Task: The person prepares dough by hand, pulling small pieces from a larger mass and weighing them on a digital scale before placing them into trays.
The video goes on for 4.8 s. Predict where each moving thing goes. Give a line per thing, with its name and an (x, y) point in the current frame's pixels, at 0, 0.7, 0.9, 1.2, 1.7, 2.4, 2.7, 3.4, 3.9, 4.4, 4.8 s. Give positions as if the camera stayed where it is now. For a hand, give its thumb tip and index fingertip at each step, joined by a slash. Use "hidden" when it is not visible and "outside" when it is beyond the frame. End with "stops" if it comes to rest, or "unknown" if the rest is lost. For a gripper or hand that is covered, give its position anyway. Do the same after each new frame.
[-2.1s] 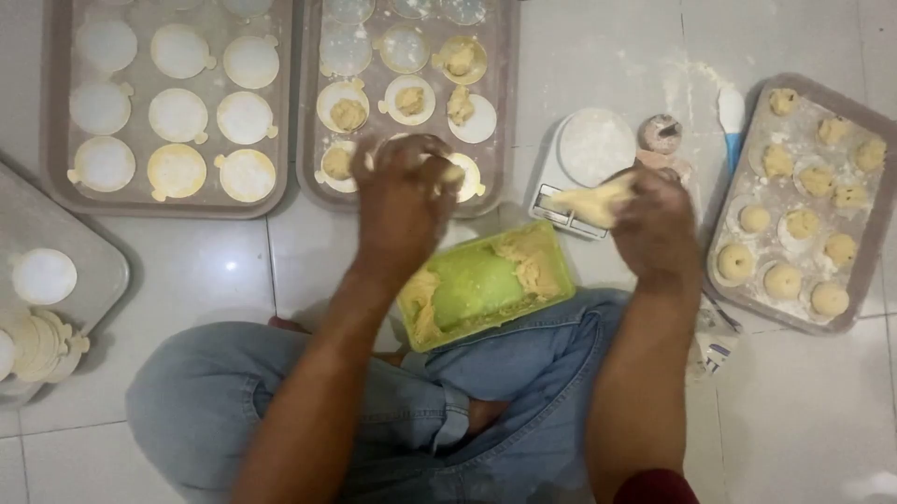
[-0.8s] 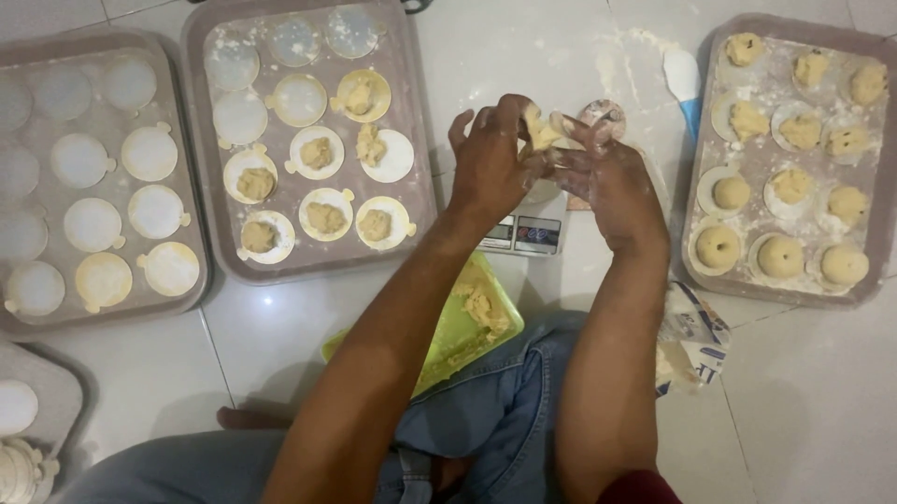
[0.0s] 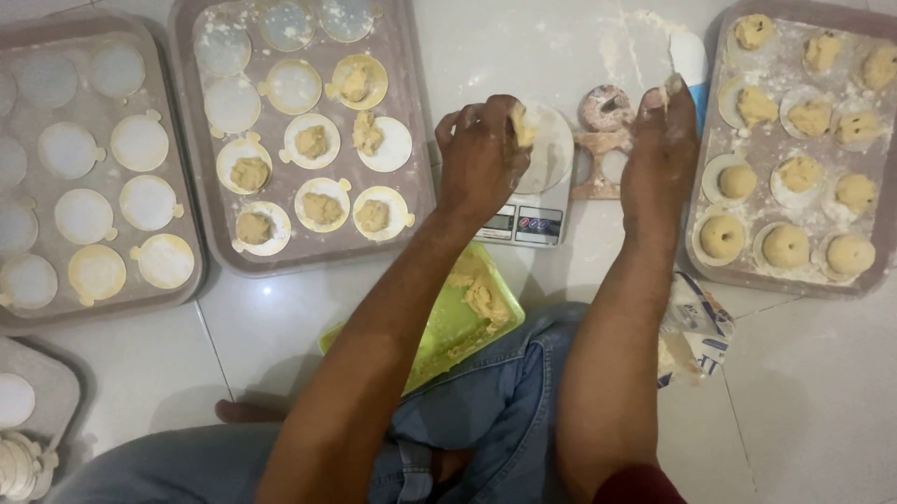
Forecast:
small yellow dough portion: (521, 126) (539, 143) (543, 150) (537, 143) (530, 136) (529, 146) (526, 142) stops
left hand: (515, 159)/(515, 113) (551, 177)/(537, 115) (539, 184)/(541, 122) (551, 180)/(539, 110) (542, 171)/(529, 115) (528, 146)/(511, 106) (506, 131)/(491, 102) (497, 125)/(489, 108) (536, 162)/(528, 116) (522, 151)/(494, 90) (527, 154)/(530, 144)
right hand: (659, 100)/(683, 81) (582, 108)/(600, 85) (592, 106)/(602, 91) (633, 98)/(627, 69) (598, 100)/(602, 83) (638, 89)/(610, 81) (639, 94)/(614, 76) (597, 99)/(589, 93) (542, 137)/(551, 97) (556, 128)/(566, 92) (552, 132)/(573, 101)

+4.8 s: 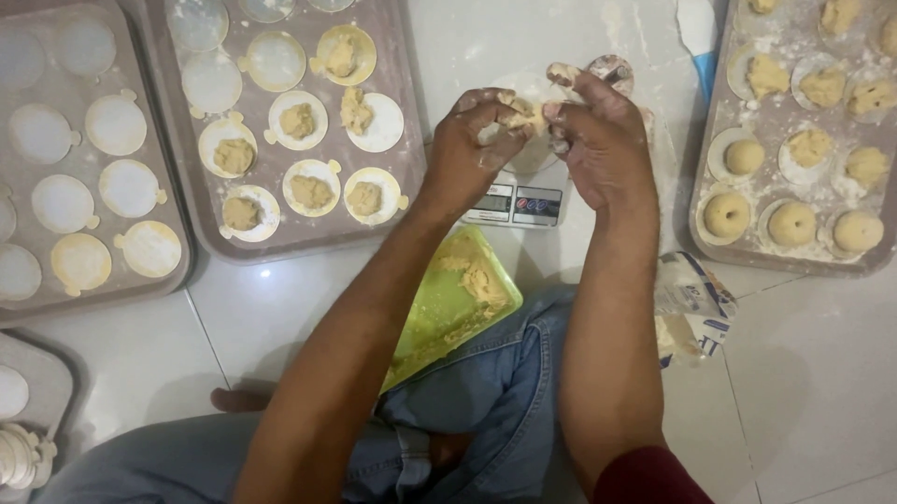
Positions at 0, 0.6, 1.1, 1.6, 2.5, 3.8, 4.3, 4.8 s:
left hand: (524, 131)/(527, 121) (502, 153)/(505, 142) (512, 179)/(514, 159) (505, 184)/(511, 160) (523, 176)/(517, 165) (496, 111)/(490, 94) (524, 137)/(532, 130) (526, 154)/(524, 138)
right hand: (551, 107)/(573, 73) (557, 105)/(577, 77) (546, 110)/(572, 81) (562, 112)/(571, 65) (603, 103)/(633, 42) (537, 125)/(566, 59) (538, 115)/(563, 67) (569, 107)/(578, 73)

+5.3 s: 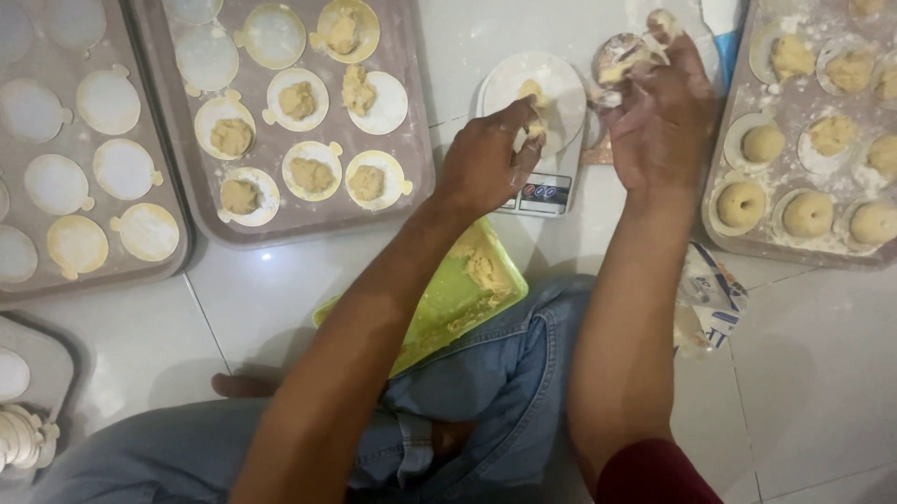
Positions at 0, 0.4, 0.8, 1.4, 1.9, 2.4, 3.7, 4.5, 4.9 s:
small yellow dough portion: (533, 97) (533, 97) (533, 97) (533, 97) (533, 97) hidden (545, 99) (517, 108) (504, 108)
left hand: (534, 140)/(535, 107) (546, 98)/(546, 77) (543, 92)/(544, 69) (524, 95)/(522, 80) (511, 80)/(508, 82) (537, 97)/(546, 85) (552, 119)/(537, 83) (339, 221)/(355, 213) (333, 251)/(344, 242)
right hand: (634, 71)/(652, 41) (611, 77)/(623, 36) (617, 76)/(610, 39) (576, 98)/(574, 38) (585, 94)/(616, 29) (534, 105)/(572, 33) (598, 93)/(614, 26) (537, 113)/(597, 14) (514, 125)/(570, 23)

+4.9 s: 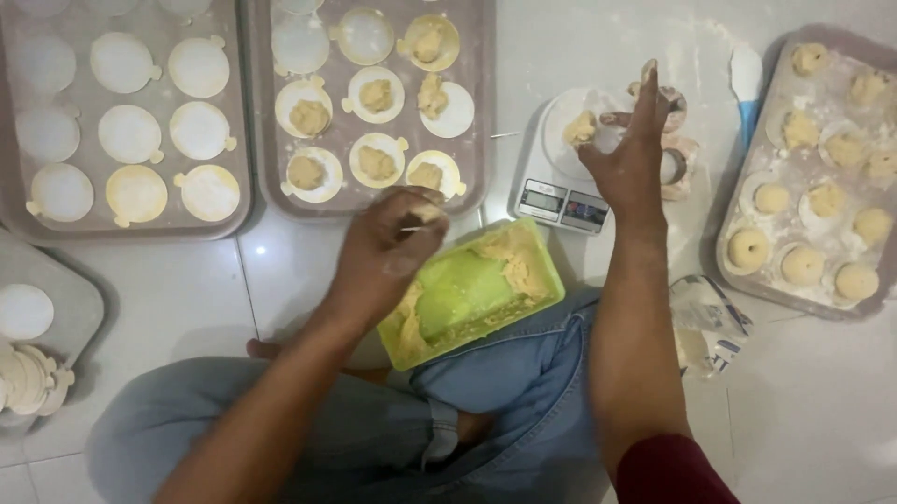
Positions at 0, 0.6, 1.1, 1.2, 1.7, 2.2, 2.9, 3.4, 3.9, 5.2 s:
small yellow dough portion: (580, 129) (595, 124) (396, 45) (376, 33) (344, 27) (364, 39) (378, 43) stops
left hand: (445, 220)/(447, 216) (471, 249)/(470, 229) (395, 213)/(391, 193) (369, 210)/(378, 194) (366, 209)/(377, 195) (372, 205)/(381, 195) (376, 199)/(383, 195) (427, 221)/(426, 210) (452, 238)/(448, 226) (449, 248)/(451, 238)
right hand: (581, 145)/(652, 67) (609, 125)/(686, 56) (407, 27)/outside (366, 17)/outside outside (356, 16)/outside outside (496, 268)/(496, 252) (412, 313)/(425, 295) (415, 330)/(418, 316)

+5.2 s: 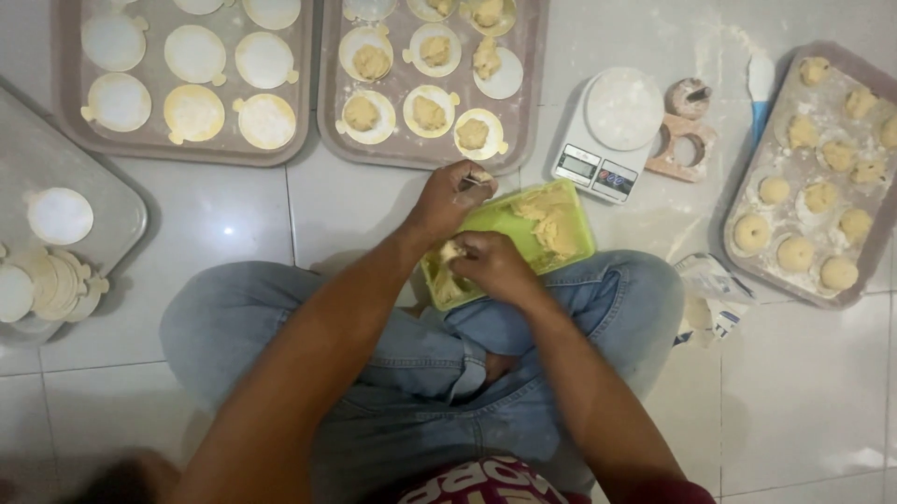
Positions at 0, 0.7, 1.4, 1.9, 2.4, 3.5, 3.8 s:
small yellow dough portion: (447, 269) (442, 268) (475, 256) (546, 226) (552, 213) (528, 212) (530, 212)
left hand: (492, 189)/(492, 183) (494, 189)/(491, 183) (492, 196)/(489, 184) (492, 204)/(492, 192) (515, 217)/(523, 198) (514, 224)/(515, 211) (501, 224)/(505, 208)
right hand: (453, 264)/(453, 254) (439, 301)/(454, 276) (490, 259)/(482, 251) (569, 231)/(562, 206) (573, 230)/(568, 208) (502, 247)/(531, 192) (528, 226)/(533, 203)

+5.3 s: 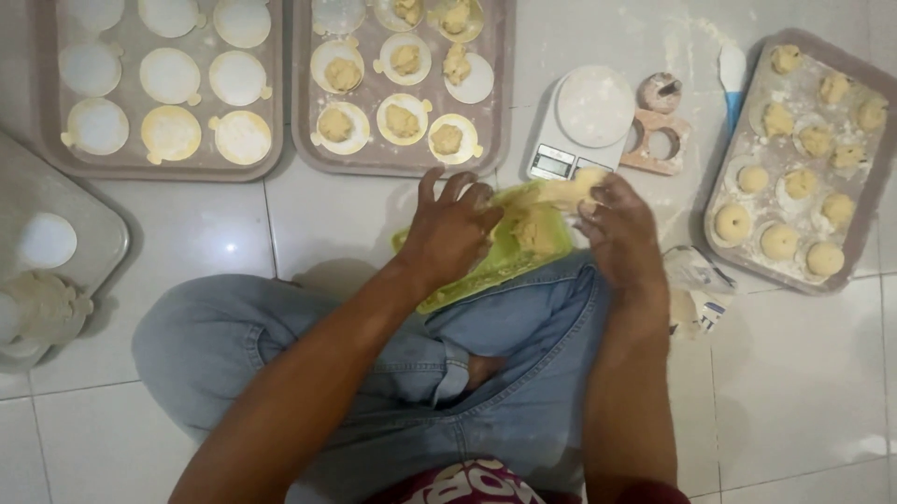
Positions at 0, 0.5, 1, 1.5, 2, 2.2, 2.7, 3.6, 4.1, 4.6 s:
small yellow dough portion: (575, 189) (556, 182) (536, 135) (531, 165) (539, 160) (538, 160) (543, 158) (546, 132) (568, 115) (623, 101)
left hand: (484, 244)/(494, 218) (513, 260)/(507, 192) (532, 242)/(513, 174) (496, 254)/(492, 204) (495, 252)/(488, 206) (488, 247)/(483, 204) (504, 240)/(523, 221) (545, 154)/(527, 133) (570, 146)/(565, 94) (620, 122)/(621, 77)
right hand: (581, 204)/(599, 179) (580, 181)/(571, 168) (562, 157)/(547, 120) (546, 187)/(537, 159) (556, 184)/(543, 157) (559, 183)/(545, 155) (564, 182)/(543, 150) (597, 173)/(583, 122) (627, 101)/(659, 64) (653, 95)/(672, 54)

